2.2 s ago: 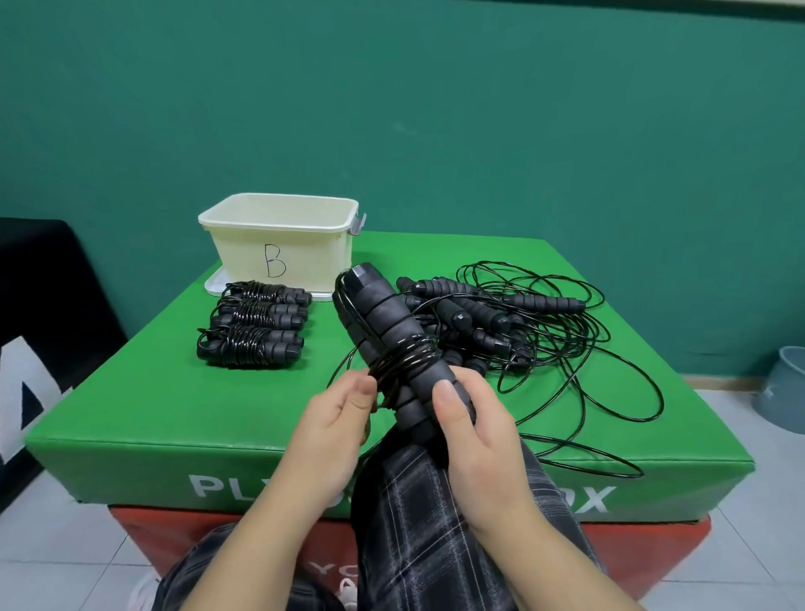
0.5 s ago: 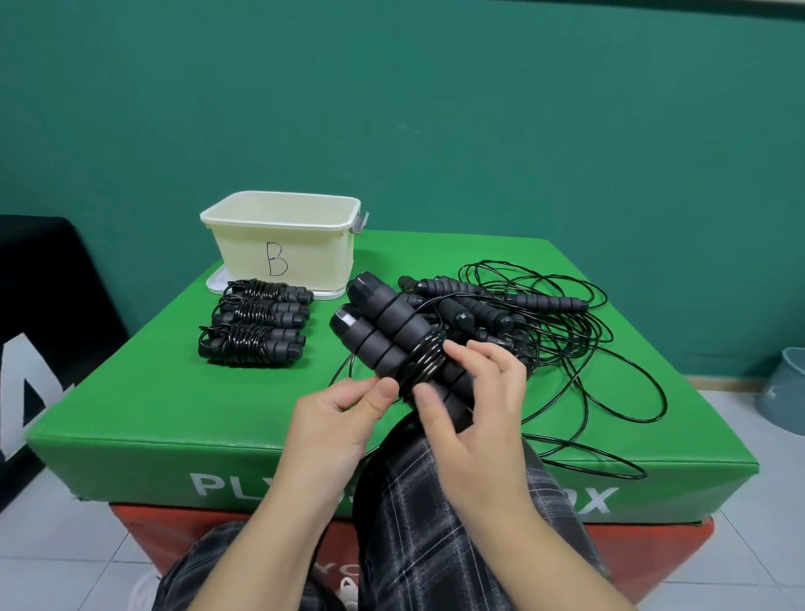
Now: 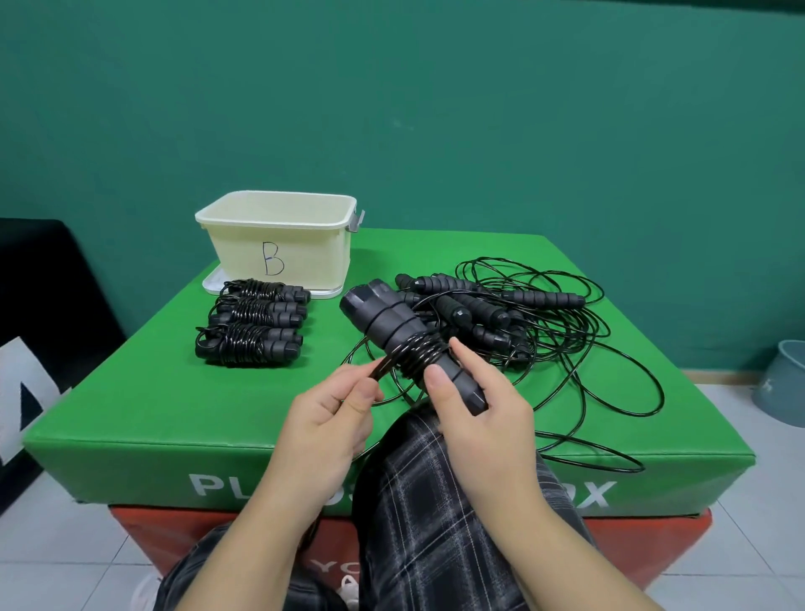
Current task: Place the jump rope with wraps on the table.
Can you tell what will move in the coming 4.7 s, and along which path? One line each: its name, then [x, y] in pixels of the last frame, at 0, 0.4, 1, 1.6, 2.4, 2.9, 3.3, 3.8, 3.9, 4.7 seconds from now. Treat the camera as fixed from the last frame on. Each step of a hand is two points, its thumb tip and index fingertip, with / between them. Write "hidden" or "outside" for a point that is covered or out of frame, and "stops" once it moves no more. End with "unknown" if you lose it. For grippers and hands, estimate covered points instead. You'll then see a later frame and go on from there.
black jump rope with coiled cord: [413, 349] [396, 365] [384, 361] [387, 356] [390, 365] [398, 365] [389, 360] [402, 345] [396, 350] [377, 364]
left hand: [374, 377]/[394, 388] [371, 380]/[382, 393] [365, 368]/[370, 392] [351, 356]/[364, 346] [366, 367]/[369, 366] [383, 396]/[371, 413] [374, 365]/[382, 412] [371, 364]/[382, 402] [368, 360]/[374, 393] [362, 356]/[358, 379]
right hand: [423, 372]/[440, 332] [443, 360]/[425, 360] [380, 422]/[406, 335] [401, 398]/[412, 337] [395, 398]/[408, 346] [430, 380]/[429, 345] [386, 405]/[416, 329] [404, 388]/[436, 326] [406, 390]/[429, 329] [394, 396]/[404, 340]

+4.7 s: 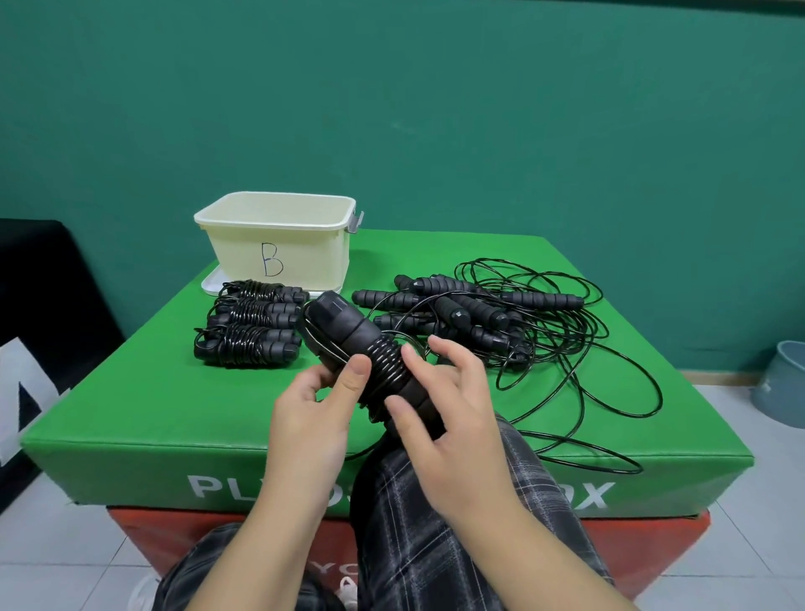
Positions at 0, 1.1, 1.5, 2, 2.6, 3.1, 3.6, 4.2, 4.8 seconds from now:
black jump rope with coiled cord: [375, 365] [393, 355] [387, 356] [376, 366] [387, 355] [380, 367] [375, 370] [383, 359] [365, 373]
left hand: [359, 358]/[355, 381] [353, 361]/[352, 358] [350, 356]/[360, 368] [346, 340]/[346, 374] [356, 357]/[358, 371] [346, 347]/[337, 350] [358, 360]/[330, 416] [357, 349]/[347, 358] [339, 344]/[322, 397]
right hand: [391, 397]/[401, 341] [384, 418]/[431, 348] [402, 403]/[411, 345] [414, 381]/[406, 348] [373, 404]/[421, 340] [417, 387]/[395, 394] [355, 428]/[401, 352] [410, 391]/[404, 360] [368, 409]/[391, 345]

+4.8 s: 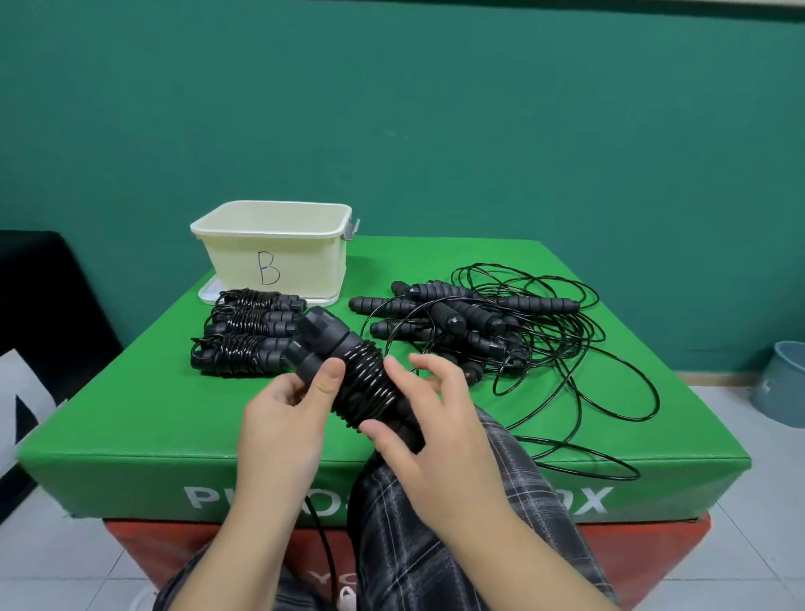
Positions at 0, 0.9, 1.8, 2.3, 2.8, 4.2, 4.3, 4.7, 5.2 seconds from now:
black jump rope with coiled cord: [360, 382] [375, 362] [378, 376] [396, 359] [380, 381] [387, 389] [380, 404] [434, 441] [460, 436]
left hand: [333, 353]/[317, 407] [325, 352]/[337, 369] [367, 369]/[362, 385] [340, 369]/[360, 351] [334, 365]/[356, 362] [381, 352]/[380, 350] [378, 360]/[378, 362] [437, 361]/[430, 393] [468, 384]/[459, 384]
right hand: [363, 418]/[385, 354] [393, 408]/[408, 345] [366, 410]/[416, 335] [394, 398]/[419, 339] [409, 394]/[411, 372] [404, 405]/[407, 361] [408, 396]/[423, 329] [442, 385]/[441, 343] [488, 369]/[483, 342]

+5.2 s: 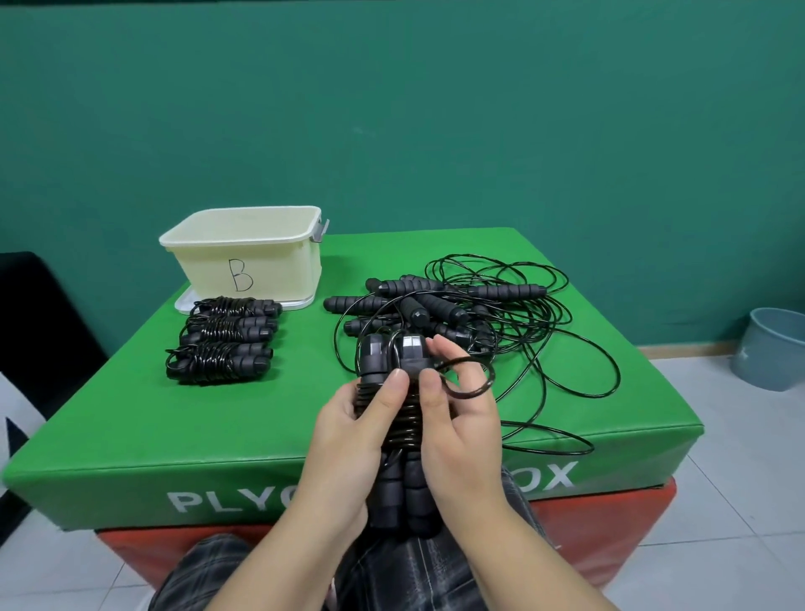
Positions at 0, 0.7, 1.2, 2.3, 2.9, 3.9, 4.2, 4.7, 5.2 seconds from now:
black jump rope with coiled cord: [401, 426] [414, 433] [411, 433] [434, 440] [454, 429] [465, 428] [466, 430] [442, 451] [439, 451]
left hand: [405, 377]/[407, 377] [413, 368]/[427, 390] [423, 363]/[417, 391] [440, 373]/[440, 336] [452, 375]/[447, 370] [454, 374]/[442, 378] [449, 376]/[445, 386] [440, 381]/[443, 387] [437, 381]/[436, 384]
right hand: [421, 362]/[420, 337] [505, 369]/[478, 370] [478, 362]/[442, 379] [479, 361]/[486, 304] [472, 355]/[478, 315] [465, 389]/[466, 364] [469, 386]/[460, 366] [460, 385]/[462, 327] [454, 374]/[446, 369]

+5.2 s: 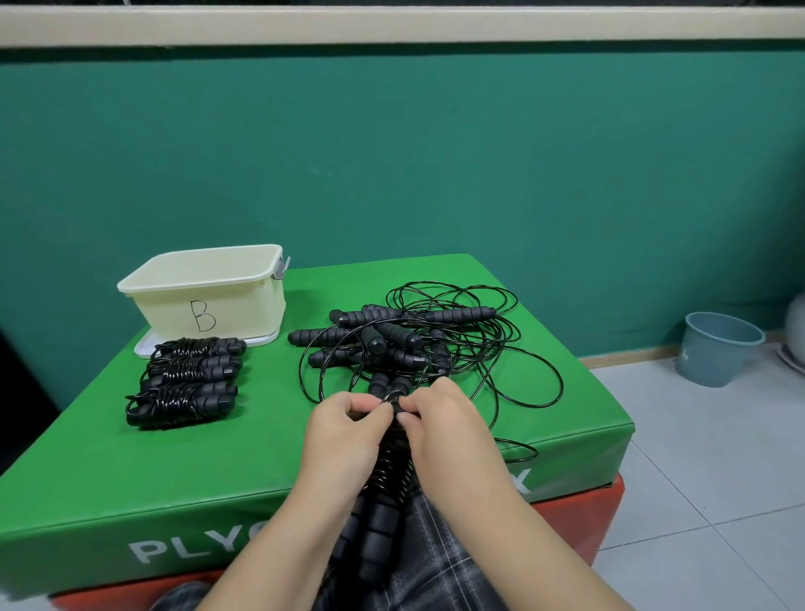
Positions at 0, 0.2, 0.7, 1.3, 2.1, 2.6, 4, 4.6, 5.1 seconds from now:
black jump rope with coiled cord: [391, 469] [390, 472] [390, 473] [382, 470] [389, 472] [393, 455] [344, 410] [349, 410] [329, 403]
left hand: [388, 404]/[387, 407] [385, 402]/[382, 406] [392, 400]/[386, 409] [396, 415]/[391, 397] [369, 415]/[393, 395] [370, 404]/[368, 395] [310, 418]/[310, 421] [324, 391]/[300, 425] [306, 404]/[272, 447]
right hand: [400, 397]/[395, 392] [402, 401]/[397, 404] [408, 412]/[398, 413] [402, 403]/[396, 406] [405, 414]/[388, 415] [396, 397]/[384, 372] [337, 414]/[340, 387] [306, 449]/[370, 356] [303, 432]/[342, 390]

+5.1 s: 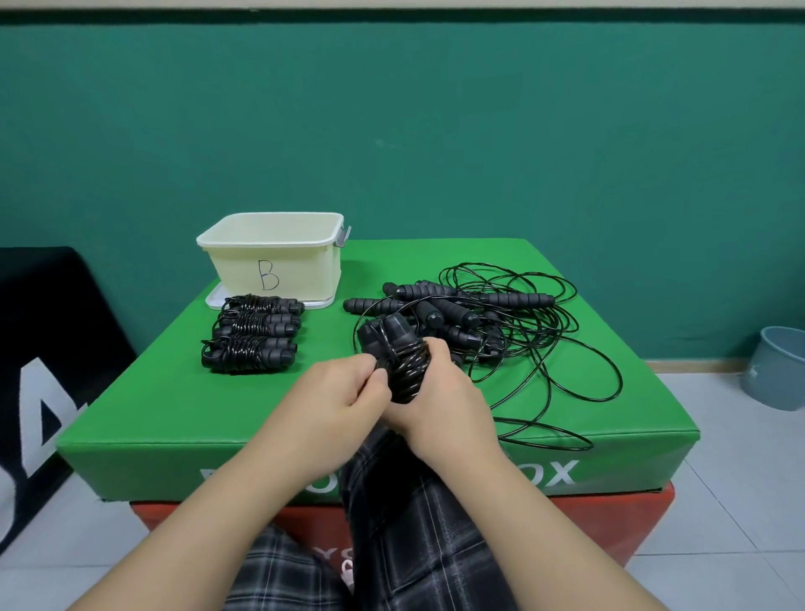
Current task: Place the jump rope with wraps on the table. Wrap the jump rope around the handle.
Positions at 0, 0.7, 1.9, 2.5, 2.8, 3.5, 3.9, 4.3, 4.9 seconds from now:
black jump rope with coiled cord: [400, 365] [402, 362] [372, 359] [243, 388] [242, 377] [255, 365] stops
loose black jump rope: [445, 311] [445, 311] [445, 311] [445, 311] [445, 311] [445, 311] [437, 315] [432, 286] [432, 246]
left hand: [382, 363]/[353, 397] [379, 362]/[369, 410] [343, 346]/[335, 408] [203, 370]/[215, 386] [198, 350]/[219, 372] [374, 344]/[367, 357] [388, 318]/[397, 329] [413, 237]/[431, 253] [269, 98]/[309, 109]
right hand: [373, 389]/[411, 355] [381, 415]/[405, 333] [361, 379]/[396, 306] [367, 375]/[371, 344] [370, 373]/[376, 337] [438, 317]/[442, 300] [425, 337]/[432, 311] [436, 286]/[452, 231] [476, 305]/[477, 318]

